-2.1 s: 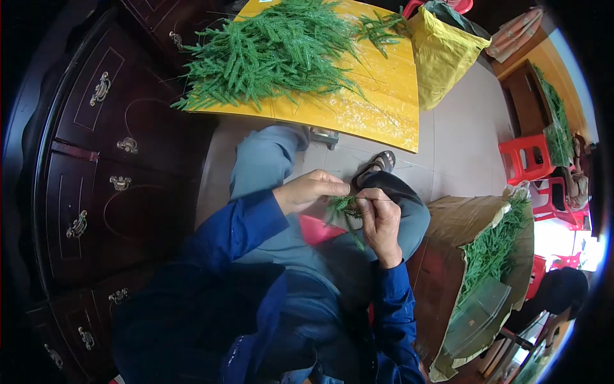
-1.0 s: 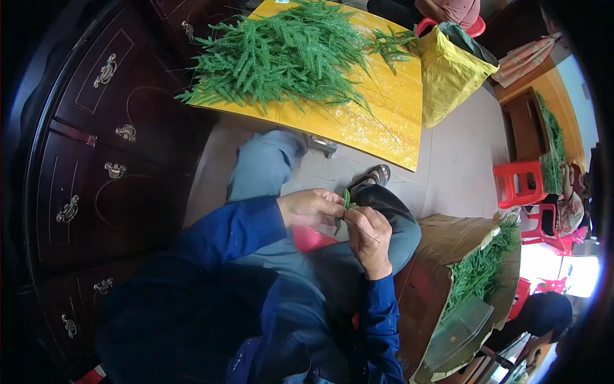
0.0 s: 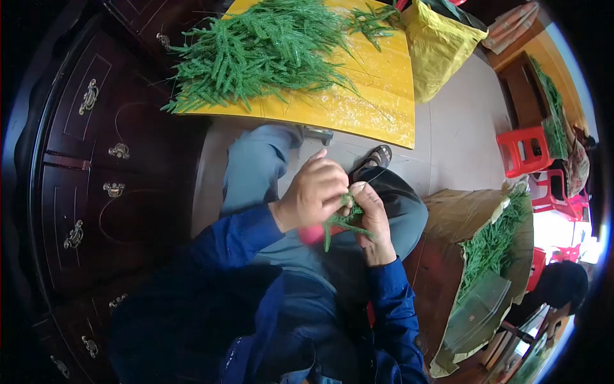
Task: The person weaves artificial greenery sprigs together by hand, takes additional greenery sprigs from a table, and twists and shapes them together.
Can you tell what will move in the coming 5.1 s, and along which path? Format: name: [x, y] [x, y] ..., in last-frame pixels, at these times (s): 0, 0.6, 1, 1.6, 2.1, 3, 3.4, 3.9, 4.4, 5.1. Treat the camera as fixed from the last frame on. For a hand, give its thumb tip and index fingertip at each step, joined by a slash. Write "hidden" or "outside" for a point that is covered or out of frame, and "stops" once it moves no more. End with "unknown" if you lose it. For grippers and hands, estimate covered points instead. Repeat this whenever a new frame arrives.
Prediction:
green artificial fern sprig: [343, 217] [338, 212] [338, 231] [340, 235] [340, 217] [342, 203] [336, 203] [342, 202] [341, 197] [338, 203]
left hand: [341, 198]/[342, 194] [337, 189]/[345, 202] [337, 208]/[347, 220] [336, 221]/[349, 221] [331, 197]/[328, 197] [334, 199]/[346, 182] [337, 184]/[339, 186] [335, 198]/[343, 184] [333, 192]/[336, 188] [333, 194]/[336, 198]
right hand: [356, 187]/[352, 191] [360, 193]/[355, 194] [355, 204]/[352, 208] [352, 207]/[351, 211] [347, 194]/[346, 200] [356, 185]/[352, 189] [356, 186]/[352, 190] [356, 186]/[354, 189] [342, 198]/[345, 193] [350, 202]/[352, 196]

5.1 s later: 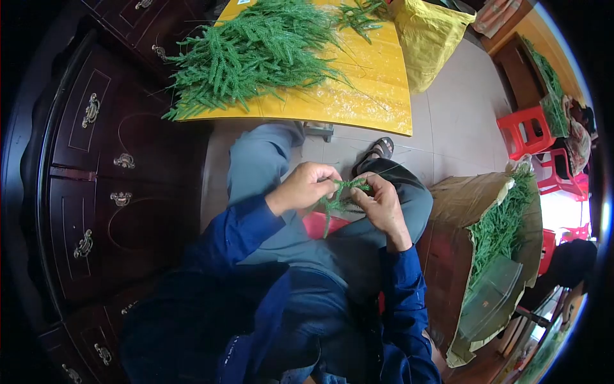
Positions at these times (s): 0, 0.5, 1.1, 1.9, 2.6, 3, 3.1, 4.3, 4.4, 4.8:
green artificial fern sprig: [341, 194] [342, 194] [342, 187] [346, 182] [345, 183] [345, 173] [346, 172] [355, 10] [352, 9] [358, 8]
left hand: [335, 185]/[338, 188] [335, 184]/[339, 188] [336, 176]/[334, 183] [335, 175]/[336, 173] [336, 176]/[336, 173] [331, 168]/[332, 166] [331, 166]/[331, 164] [323, 194]/[321, 191] stops
right hand: [353, 191]/[354, 186] [351, 191]/[349, 187] [347, 191]/[348, 193] [352, 188]/[352, 186] [359, 176]/[357, 174] [364, 176]/[366, 164] [351, 185]/[351, 174] [355, 14]/[366, 7] [351, 23]/[360, 16] [363, 20]/[371, 20]

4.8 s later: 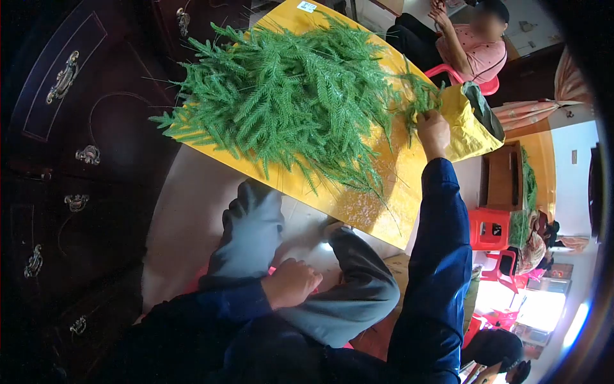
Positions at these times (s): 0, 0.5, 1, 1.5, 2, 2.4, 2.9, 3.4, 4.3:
green artificial fern sprig: hidden [388, 90] [412, 86] [476, 217] [376, 285] [372, 272] [372, 283] [367, 259] [374, 293]
left hand: [313, 286]/[309, 285] [314, 286]/[310, 284] [313, 287]/[309, 283] [343, 294]/[349, 283] [339, 290]/[351, 278] [326, 255]/[339, 249] [337, 289]/[345, 280] [311, 245]/[318, 240] [328, 269]/[335, 264]
right hand: [419, 114]/[425, 117] [401, 100]/[401, 83] [441, 97]/[443, 96] [501, 237]/[503, 237] [406, 286]/[408, 287] [368, 284]/[375, 278] [389, 290]/[389, 279] [369, 292]/[378, 279] [396, 302]/[393, 290]

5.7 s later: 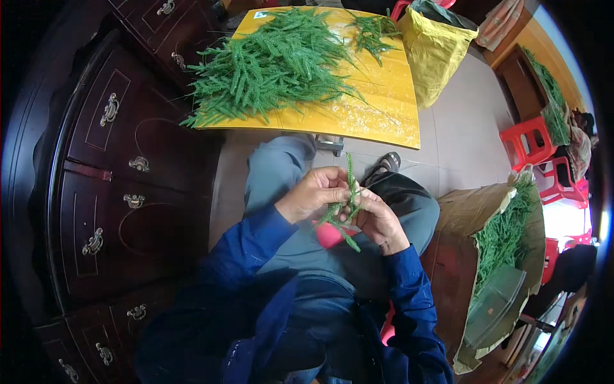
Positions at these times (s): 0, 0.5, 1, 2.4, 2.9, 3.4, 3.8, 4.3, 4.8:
green artificial fern sprig: [346, 204] [344, 191] [345, 196] [348, 207] [345, 210] [347, 214] [348, 213] [350, 223] [348, 223]
left hand: [350, 195]/[357, 187] [347, 186]/[349, 177] [346, 183]/[348, 175] [351, 199]/[350, 195] [348, 201]/[351, 193] [346, 199]/[349, 195] [348, 190]/[351, 193] [344, 210]/[355, 210] [346, 217]/[344, 211]
right hand: [356, 199]/[346, 194] [342, 204]/[346, 197] [356, 195]/[348, 191] [356, 203]/[354, 200] [359, 196]/[355, 201] [359, 190]/[356, 196] [362, 195]/[359, 201] [358, 208]/[356, 214] [353, 206]/[354, 212]

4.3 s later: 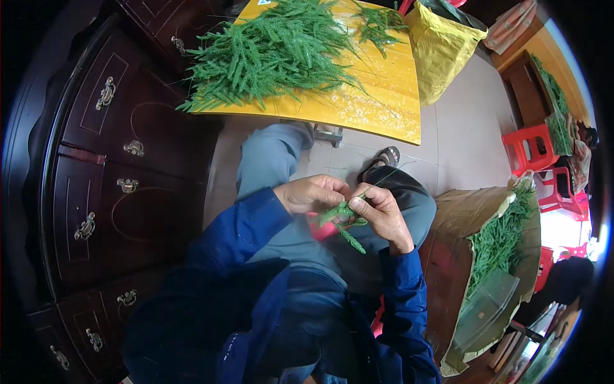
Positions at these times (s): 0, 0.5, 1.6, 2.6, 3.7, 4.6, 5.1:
green artificial fern sprig: [342, 217] [341, 216] [339, 206] [348, 203] [343, 202] [342, 208] [341, 208]
left hand: [337, 202]/[349, 203] [339, 210]/[338, 204] [339, 184]/[333, 182] [342, 191]/[348, 191] [336, 186]/[337, 185] [336, 194]/[343, 196] [336, 194]/[342, 198]
right hand: [351, 201]/[349, 208] [347, 199]/[347, 205] [348, 182]/[350, 189] [350, 189]/[353, 189] [349, 182]/[348, 188] [355, 194]/[357, 197] [352, 196]/[355, 196]

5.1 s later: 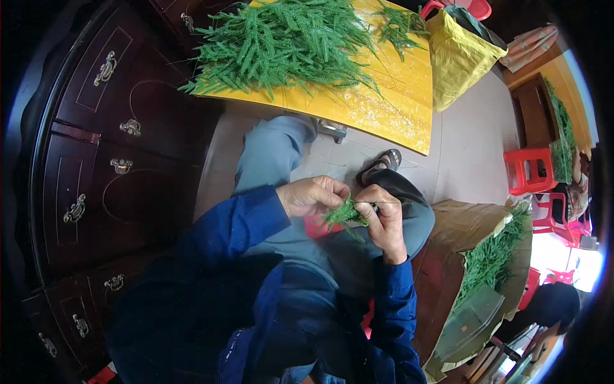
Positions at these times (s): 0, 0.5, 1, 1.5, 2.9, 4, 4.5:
green artificial fern sprig: [343, 214] [345, 213] [343, 210] [344, 215] [344, 194] stops
left hand: [341, 200]/[345, 204] [345, 201]/[346, 200] [343, 194]/[350, 199] [343, 201]/[350, 204] [347, 190]/[350, 185] [345, 191]/[349, 188] [342, 189]/[348, 182]
right hand: [357, 204]/[359, 204] [358, 199]/[361, 201] [359, 200]/[362, 199] [358, 203]/[360, 203] [360, 186]/[361, 187] [362, 186]/[360, 188] [355, 189]/[358, 190]

